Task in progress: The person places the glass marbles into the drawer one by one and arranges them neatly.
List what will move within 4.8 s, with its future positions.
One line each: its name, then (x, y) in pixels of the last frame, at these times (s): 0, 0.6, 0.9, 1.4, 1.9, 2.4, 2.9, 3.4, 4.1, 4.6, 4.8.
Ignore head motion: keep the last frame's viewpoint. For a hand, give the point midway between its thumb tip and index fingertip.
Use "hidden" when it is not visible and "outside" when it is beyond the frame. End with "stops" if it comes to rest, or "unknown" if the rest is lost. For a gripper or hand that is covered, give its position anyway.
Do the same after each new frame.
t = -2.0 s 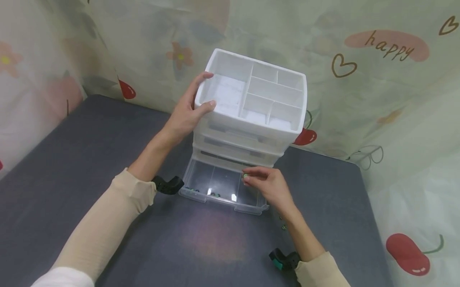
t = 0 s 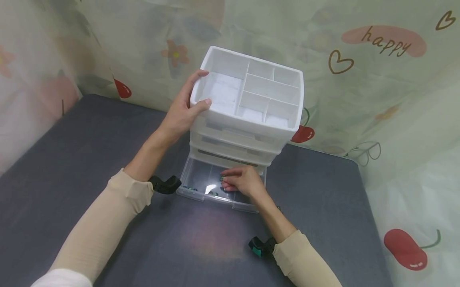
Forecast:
green glass marble: (222, 179) (215, 190) stops
right hand: (223, 176) (224, 172) (229, 169) (237, 168) (250, 172) (262, 179) (275, 189) (282, 197) (289, 209) (288, 217) (287, 218)

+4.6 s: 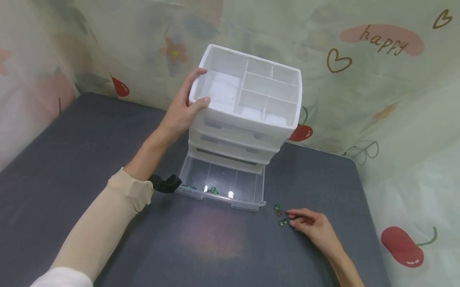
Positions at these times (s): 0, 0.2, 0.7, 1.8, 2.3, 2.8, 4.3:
green glass marble: (285, 221) (285, 221) (286, 219) (287, 210) (280, 202) (269, 196) (237, 173)
right hand: (286, 214) (285, 215) (284, 215) (285, 204) (279, 197) (267, 191) (236, 170)

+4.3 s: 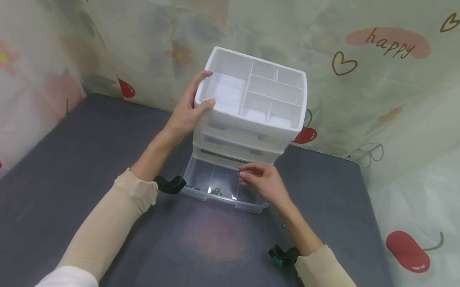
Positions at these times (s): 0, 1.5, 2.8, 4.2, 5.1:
green glass marble: (241, 175) (218, 177) (212, 189) hidden hidden
right hand: (240, 171) (219, 172) (222, 170) (251, 179) (273, 190)

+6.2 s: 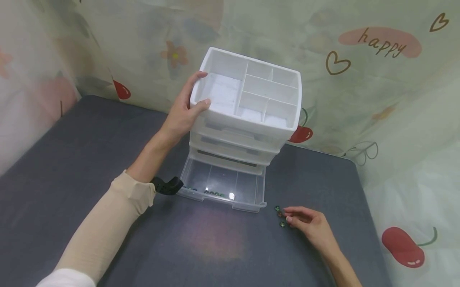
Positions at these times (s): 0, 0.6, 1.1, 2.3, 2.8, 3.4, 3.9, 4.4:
green glass marble: (282, 224) (282, 224) (282, 223) (270, 195) (255, 184) (242, 174) (232, 173) (225, 173)
right hand: (284, 211) (280, 220) (280, 219) (269, 192) (253, 184) (242, 174) (233, 169) (226, 170)

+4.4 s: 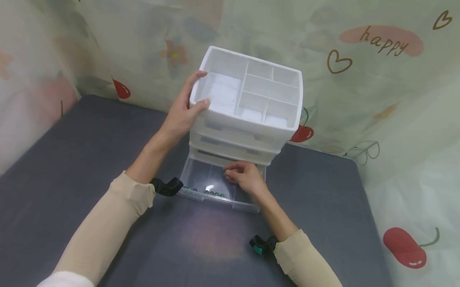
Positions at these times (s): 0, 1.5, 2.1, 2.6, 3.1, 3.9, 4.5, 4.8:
green glass marble: (226, 173) (219, 191) stops
right hand: (227, 169) (231, 166) (248, 167) (264, 173) (275, 180) (285, 193) (285, 204) (283, 207)

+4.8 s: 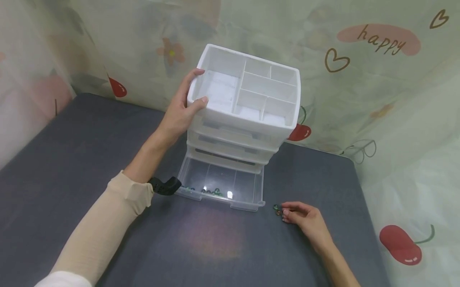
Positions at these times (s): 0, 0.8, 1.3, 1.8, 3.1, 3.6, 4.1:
amber glass marble: (277, 212) (278, 212) (279, 211) (282, 207) (276, 193) (269, 185) (259, 179)
right hand: (281, 206) (276, 208) (277, 206) (280, 203) (275, 189) (267, 181) (258, 176)

